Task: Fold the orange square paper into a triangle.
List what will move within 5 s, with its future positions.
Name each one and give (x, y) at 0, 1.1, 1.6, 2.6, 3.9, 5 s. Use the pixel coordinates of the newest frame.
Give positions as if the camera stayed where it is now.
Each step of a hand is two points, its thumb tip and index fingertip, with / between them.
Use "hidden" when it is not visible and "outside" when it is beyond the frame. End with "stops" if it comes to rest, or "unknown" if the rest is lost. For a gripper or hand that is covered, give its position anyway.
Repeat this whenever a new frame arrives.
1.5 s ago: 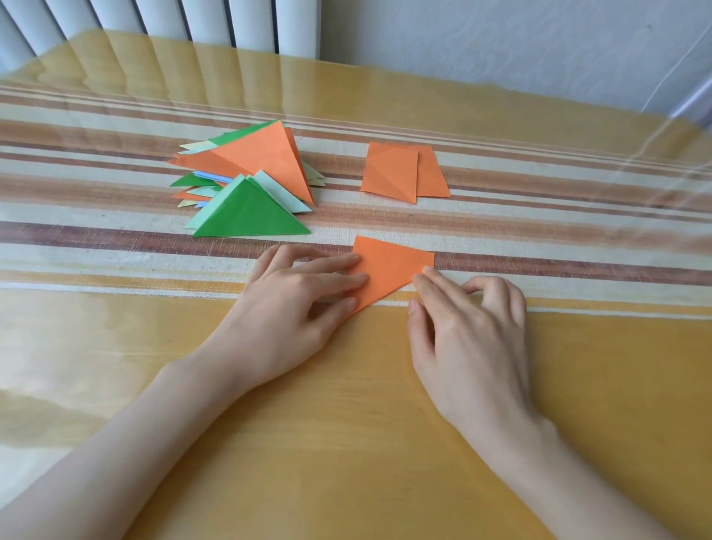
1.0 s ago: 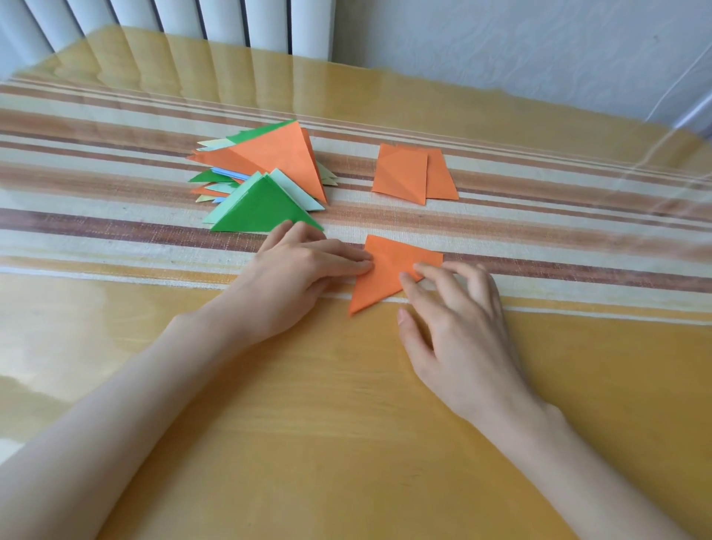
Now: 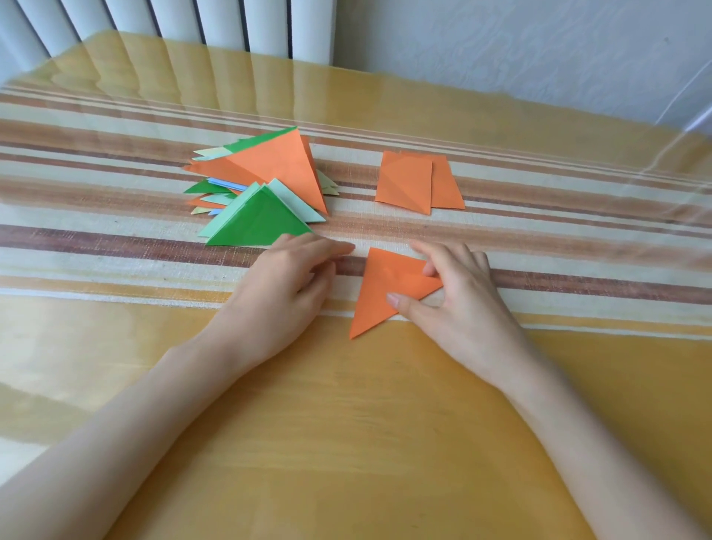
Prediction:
orange folding paper: (388, 284) (398, 255) (370, 301) (364, 293) (368, 274) (365, 273)
left hand: (328, 264)/(353, 251) (354, 255)/(363, 273) (383, 264)/(370, 264) (360, 263)/(342, 251) (366, 343)/(379, 320) (351, 350)/(372, 331)
right hand: (388, 291)/(408, 231) (412, 264)/(408, 269) (383, 303)/(387, 298) (412, 290)/(417, 269) (388, 306)/(392, 312) (381, 302)/(390, 296)

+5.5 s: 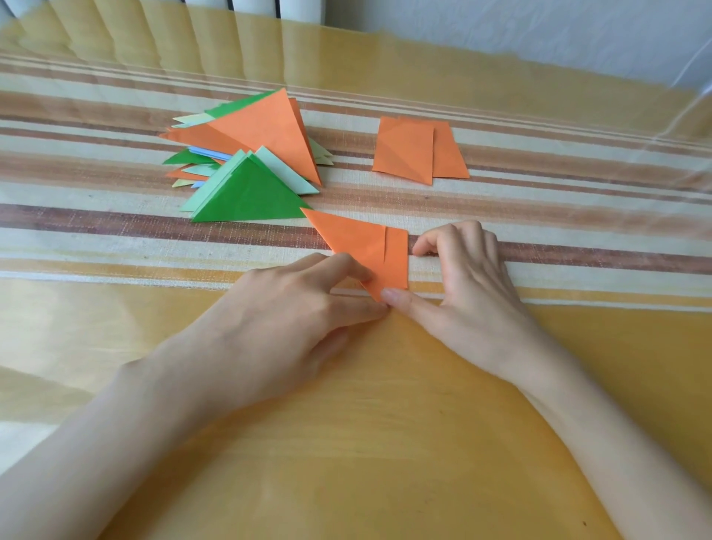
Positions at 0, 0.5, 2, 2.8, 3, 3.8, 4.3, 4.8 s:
orange folding paper: (367, 245) (368, 246) (379, 250) (393, 289) (391, 286) (386, 276) (382, 270) (383, 270)
left hand: (345, 326)/(368, 316) (350, 334)/(386, 294) (347, 280)/(366, 265) (384, 358)/(364, 327) (381, 339)/(365, 319) (362, 318)/(353, 315) (375, 294)/(341, 302) (359, 296)/(347, 287)
right hand: (381, 293)/(411, 256) (397, 279)/(410, 257) (409, 235)/(411, 203) (395, 326)/(377, 309) (396, 319)/(379, 308) (389, 318)/(376, 295) (373, 283)/(397, 279) (405, 269)/(416, 259)

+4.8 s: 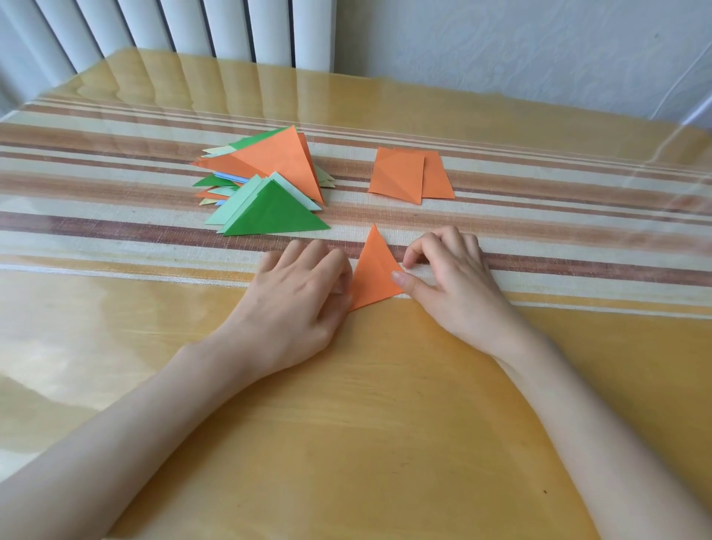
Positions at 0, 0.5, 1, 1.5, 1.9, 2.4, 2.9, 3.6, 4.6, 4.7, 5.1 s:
orange folding paper: (374, 273) (376, 275) (371, 280) (381, 270) (380, 277) (388, 296) (394, 308) (357, 234) (371, 211) (373, 207) (377, 196)
left hand: (351, 293)/(342, 286) (347, 286)/(365, 290) (348, 289)/(349, 284) (371, 297)/(353, 298) (361, 275)/(351, 295) (384, 326)/(375, 296) (369, 298)/(365, 269) (322, 241)/(309, 240) (336, 248)/(349, 237) (347, 254)/(353, 236) (354, 247)/(357, 234)
right hand: (393, 273)/(404, 265) (369, 285)/(373, 264) (386, 280)/(370, 269) (363, 301)/(357, 296) (381, 304)/(370, 299) (408, 298)/(388, 275) (400, 262)/(400, 268) (430, 269)/(376, 250) (380, 251)/(378, 242) (381, 248)/(381, 237) (391, 239)/(386, 230)

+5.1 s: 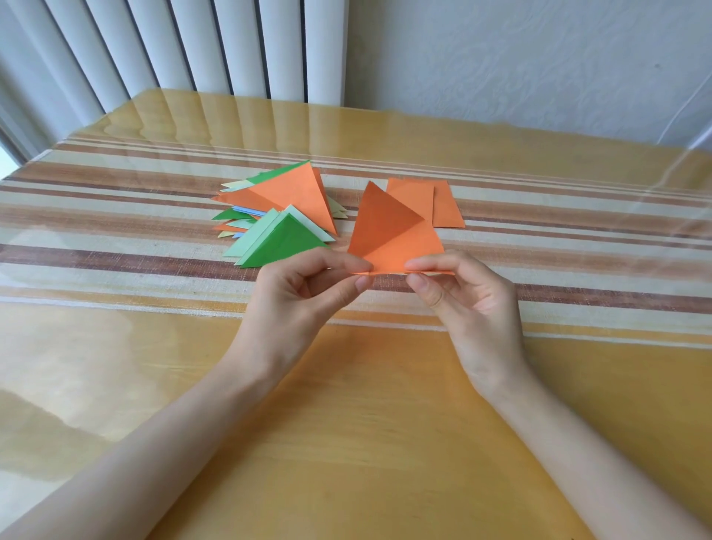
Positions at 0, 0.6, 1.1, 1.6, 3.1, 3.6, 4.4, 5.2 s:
orange folding paper: (392, 234) (395, 252) (405, 268) (398, 273) (389, 312) (383, 281) (364, 319) (359, 307)
left hand: (370, 284)/(372, 271) (364, 284)/(340, 260) (363, 276)/(369, 279) (361, 289)/(355, 278) (345, 297)/(369, 286) (348, 273)/(358, 278) (278, 340)/(311, 322) (300, 358)/(297, 333)
right hand: (406, 275)/(402, 266) (406, 281)/(432, 249) (420, 281)/(418, 271) (416, 251)/(399, 256) (432, 302)/(404, 292) (428, 284)/(403, 281) (391, 359)/(378, 341) (344, 340)/(346, 306)

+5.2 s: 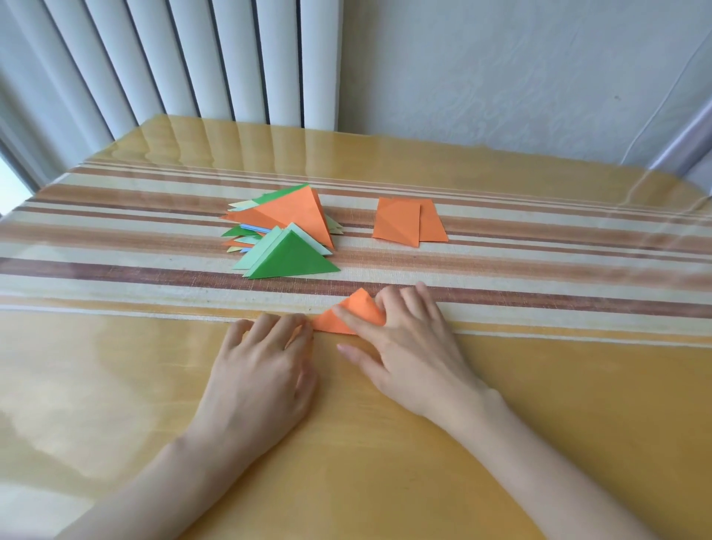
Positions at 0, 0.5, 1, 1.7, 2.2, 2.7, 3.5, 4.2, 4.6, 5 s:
orange folding paper: (354, 311) (344, 311) (354, 317) (288, 258) stops
orange folding paper: (397, 222) (397, 222) (397, 222) (397, 222) (397, 222) (396, 218) (385, 310) stops
left hand: (303, 357)/(299, 336) (299, 362)/(296, 337) (330, 301)/(304, 303) (257, 258)/(252, 261) (258, 255)/(247, 255) (332, 291)/(330, 297) (342, 316)/(366, 319) (348, 347)/(371, 338) (357, 342)/(377, 310) (358, 346)/(375, 322)
right hand: (341, 340)/(342, 312) (342, 319)/(328, 290) (361, 309)/(366, 269) (299, 248)/(306, 252) (304, 247)/(321, 241) (387, 235)/(392, 224) (407, 339)/(395, 336) (407, 305)/(419, 320) stops

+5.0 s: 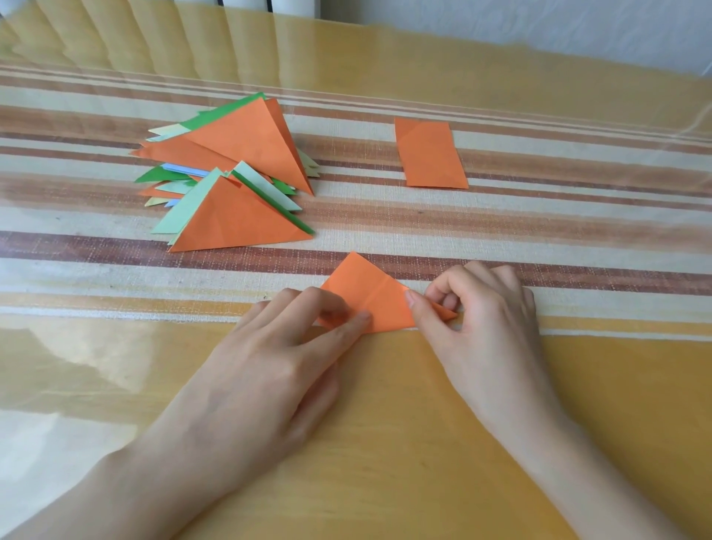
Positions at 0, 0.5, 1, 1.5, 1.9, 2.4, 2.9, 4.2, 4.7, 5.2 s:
orange folding paper: (373, 297) (372, 298) (370, 297) (376, 299) (381, 305) (389, 299) (368, 304) (402, 384) (417, 373) (392, 344)
left hand: (333, 357)/(362, 315) (332, 357)/(358, 318) (337, 351)/(351, 316) (341, 360)/(350, 320) (395, 341)/(373, 300) (372, 343)/(404, 321) (316, 361)/(342, 326) (402, 329)/(391, 270) (402, 334)/(399, 288) (378, 304)/(368, 270)
right hand: (408, 292)/(430, 307) (409, 289)/(430, 306) (412, 288)/(433, 287) (490, 316)/(462, 290) (427, 316)/(408, 301) (419, 318)/(411, 305) (421, 322)/(412, 306) (401, 339)/(400, 326) (441, 318)/(433, 338) (438, 316)/(438, 339)

